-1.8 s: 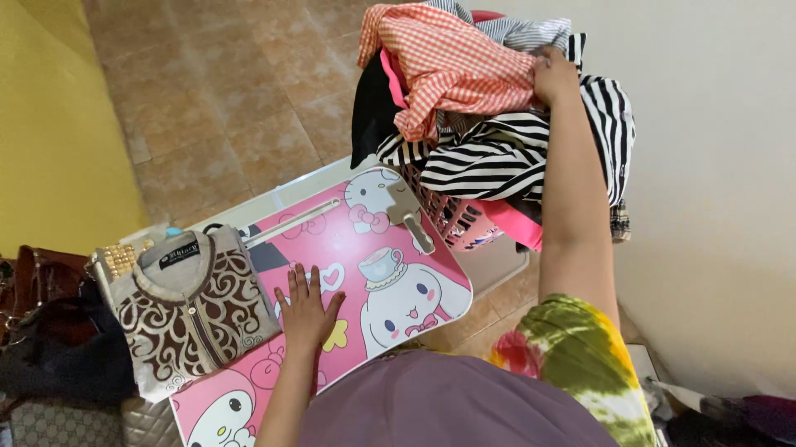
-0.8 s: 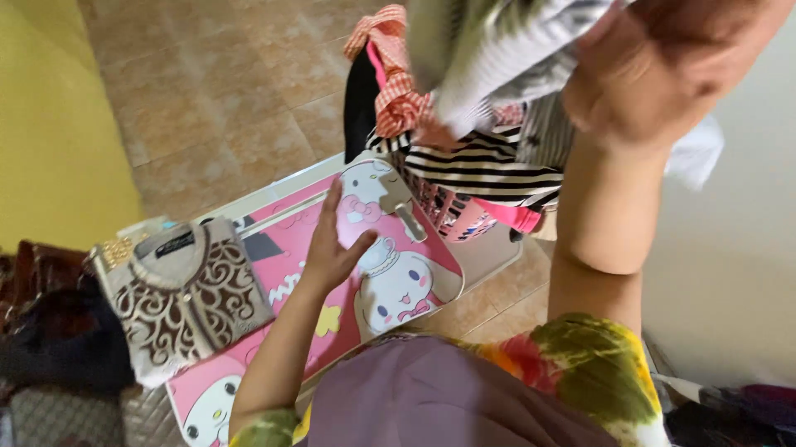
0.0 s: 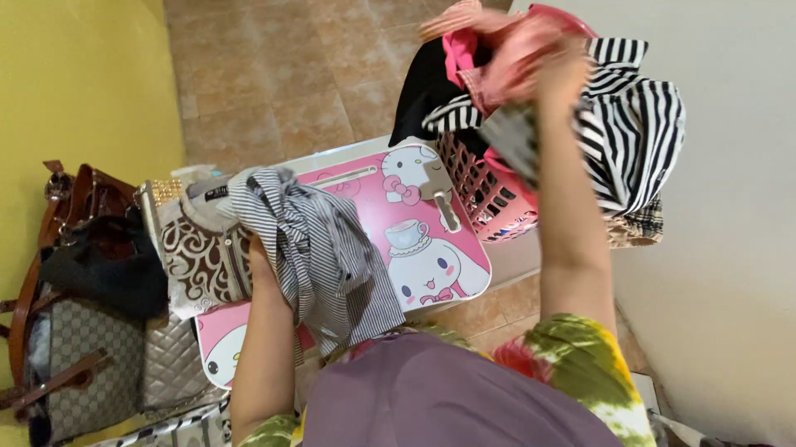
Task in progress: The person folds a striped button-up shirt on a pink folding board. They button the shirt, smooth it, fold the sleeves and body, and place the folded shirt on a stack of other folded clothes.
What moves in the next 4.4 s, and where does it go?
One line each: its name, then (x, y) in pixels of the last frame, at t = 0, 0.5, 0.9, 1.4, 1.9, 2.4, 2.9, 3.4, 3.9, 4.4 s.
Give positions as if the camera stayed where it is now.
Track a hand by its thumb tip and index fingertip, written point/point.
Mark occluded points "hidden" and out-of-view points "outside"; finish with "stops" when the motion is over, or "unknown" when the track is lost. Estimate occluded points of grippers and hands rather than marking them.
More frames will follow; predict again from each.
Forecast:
thin-striped button-up shirt: (317, 255) (339, 237) (348, 240) (354, 223) (359, 241) (356, 232) (360, 242) (355, 242) (365, 235) (382, 225)
orange gingham garment: (516, 56) (528, 59) (533, 68) stops
left hand: (372, 215)/(340, 179) (332, 218)/(316, 204) (307, 226)/(308, 225) (224, 186)/(217, 194) (317, 256)/(290, 241) (277, 236)/(250, 233) (255, 256)/(256, 254) (225, 212)/(194, 192) (316, 279)/(280, 260) (353, 252)/(345, 231)
right hand: (560, 68)/(557, 61) (538, 104)/(544, 89) (370, 195)/(382, 163) (457, 167)/(452, 147) (388, 258)/(400, 222) (398, 185)/(413, 138) (394, 269)/(384, 257) (404, 164)/(411, 140) (425, 256)/(432, 246) (387, 260)/(385, 240)

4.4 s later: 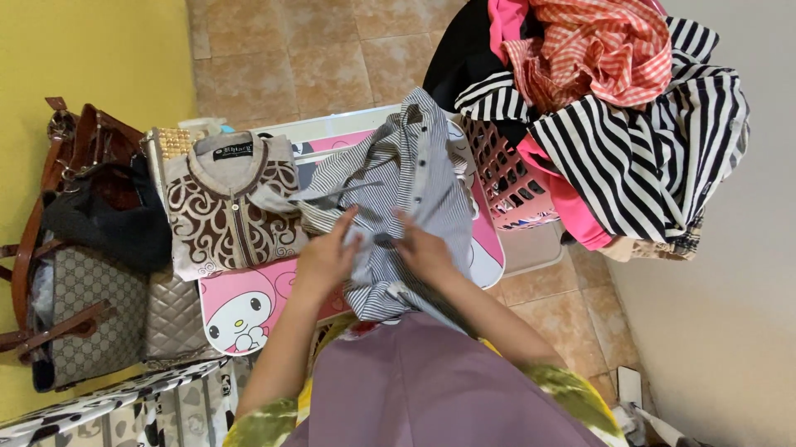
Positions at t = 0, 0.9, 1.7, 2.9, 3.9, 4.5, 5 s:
thin-striped button-up shirt: (398, 211) (375, 212) (382, 227) (381, 223) (383, 223) (387, 228) (389, 226)
left hand: (364, 237)/(358, 212) (295, 299)/(293, 282) (337, 220)/(331, 210) (324, 148)/(313, 128) (328, 211)/(327, 216) (354, 244)/(348, 229) (346, 231)/(341, 225)
right hand: (399, 245)/(398, 224) (381, 182)/(371, 167) (401, 224)/(407, 213) (410, 210)/(406, 203) (387, 222)/(385, 204) (390, 222)/(388, 205) (413, 177)/(408, 173)

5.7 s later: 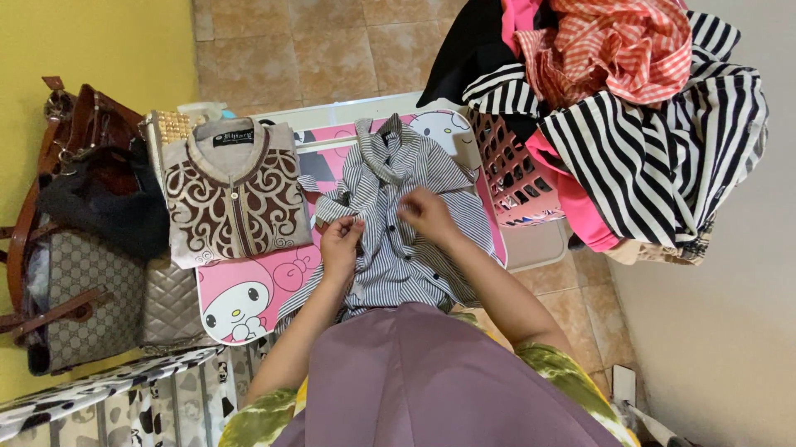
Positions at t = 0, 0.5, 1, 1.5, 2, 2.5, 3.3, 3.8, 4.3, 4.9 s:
left hand: (363, 220)/(360, 217) (368, 242)/(361, 205) (369, 221)/(355, 198) (362, 225)/(366, 217) (368, 227)/(368, 204) (373, 231)/(367, 225) (366, 232)/(359, 209) (376, 235)/(370, 224) (374, 242)/(372, 223) (353, 263)/(341, 264)
right hand: (397, 212)/(403, 198) (387, 221)/(387, 219) (379, 223)/(379, 221) (382, 225)/(381, 220) (380, 232)/(378, 227) (381, 231)/(375, 225) (378, 228)/(380, 213) (381, 235)/(376, 232) (383, 212)/(385, 212) (414, 234)/(419, 232)

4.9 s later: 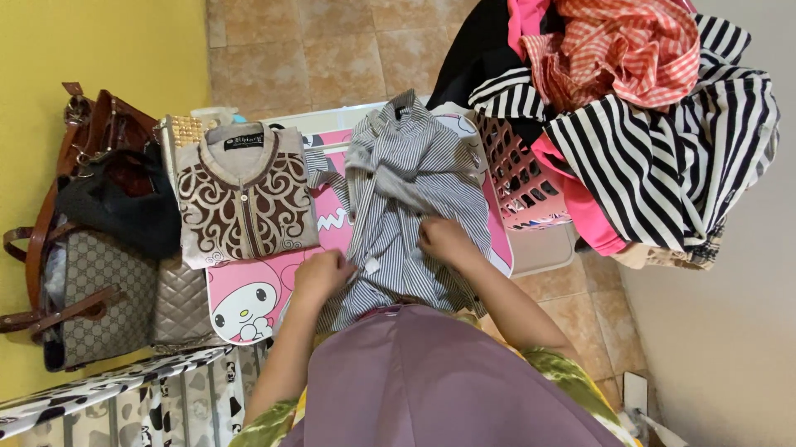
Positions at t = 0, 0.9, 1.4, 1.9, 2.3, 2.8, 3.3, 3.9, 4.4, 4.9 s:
left hand: (357, 264)/(345, 265) (359, 217)/(355, 210) (378, 228)/(382, 217) (377, 227)/(372, 209) (379, 227)/(369, 209) (375, 231)/(379, 220) (377, 232)/(380, 219) (380, 252)/(381, 240) (386, 269)/(384, 250) (392, 285)/(396, 274)
right hand: (418, 236)/(423, 234) (400, 201)/(399, 199) (389, 223)/(386, 216) (385, 226)/(392, 219) (385, 224)/(389, 214) (385, 226)/(382, 220) (383, 224)/(386, 226) (374, 170)/(384, 164) (380, 156)/(381, 120) (424, 91)/(418, 86)

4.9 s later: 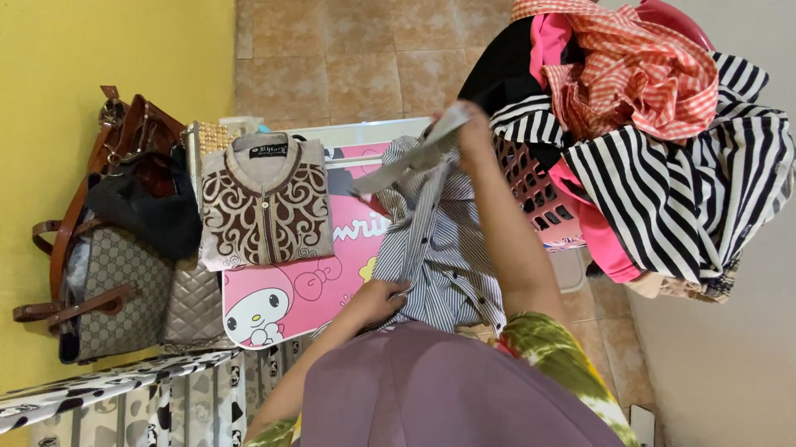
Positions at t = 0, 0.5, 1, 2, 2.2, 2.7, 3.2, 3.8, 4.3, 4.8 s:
thin-striped button-up shirt: (429, 236) (422, 228) (396, 227) (400, 221) (402, 222) (395, 217) (398, 214) (396, 226) (399, 222) (401, 219)
left hand: (404, 301)/(408, 290) (374, 186)/(364, 189) (259, 187)/(262, 179) (330, 239)/(332, 237) (341, 218)/(327, 228) (334, 226)/(284, 217) (378, 309)/(384, 288) (381, 257)/(375, 245) (396, 242)/(394, 237) (398, 243)/(399, 237)
right hand: (447, 114)/(442, 109) (469, 183)/(482, 166) (495, 174)/(503, 170) (478, 222)/(483, 236) (466, 204)/(471, 210) (465, 217)/(492, 203) (455, 278)/(452, 254) (419, 245)/(417, 241) (408, 243)/(406, 238) (407, 245)/(417, 235)

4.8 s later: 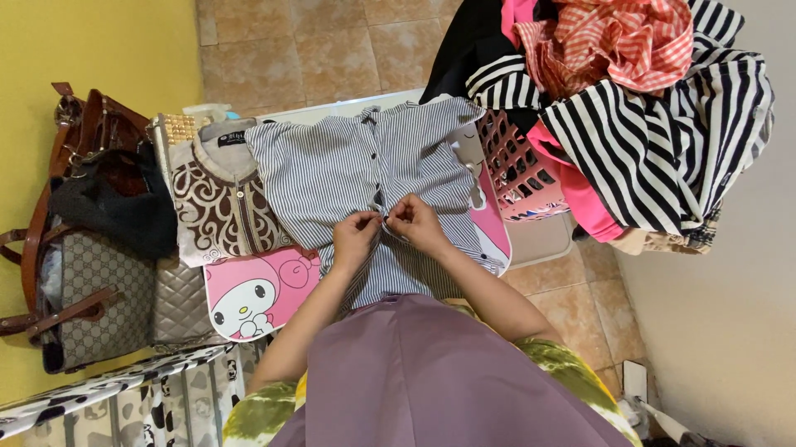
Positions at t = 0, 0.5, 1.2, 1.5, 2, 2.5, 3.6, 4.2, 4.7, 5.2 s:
left hand: (379, 221)/(379, 215) (380, 228)/(384, 219) (382, 226)/(378, 201) (364, 233)/(355, 226) (372, 217)/(370, 211) (385, 222)/(387, 220) (380, 231)/(387, 225) (378, 226)/(384, 220) (372, 222)/(377, 218) (375, 228)/(382, 218)
right hand: (388, 222)/(397, 211) (385, 223)/(378, 213) (389, 196)/(386, 193) (400, 201)/(412, 188) (404, 222)/(403, 216) (395, 222)/(396, 218) (386, 229)/(382, 219) (393, 222)/(392, 224) (384, 219)/(384, 217) (382, 226)/(387, 223)

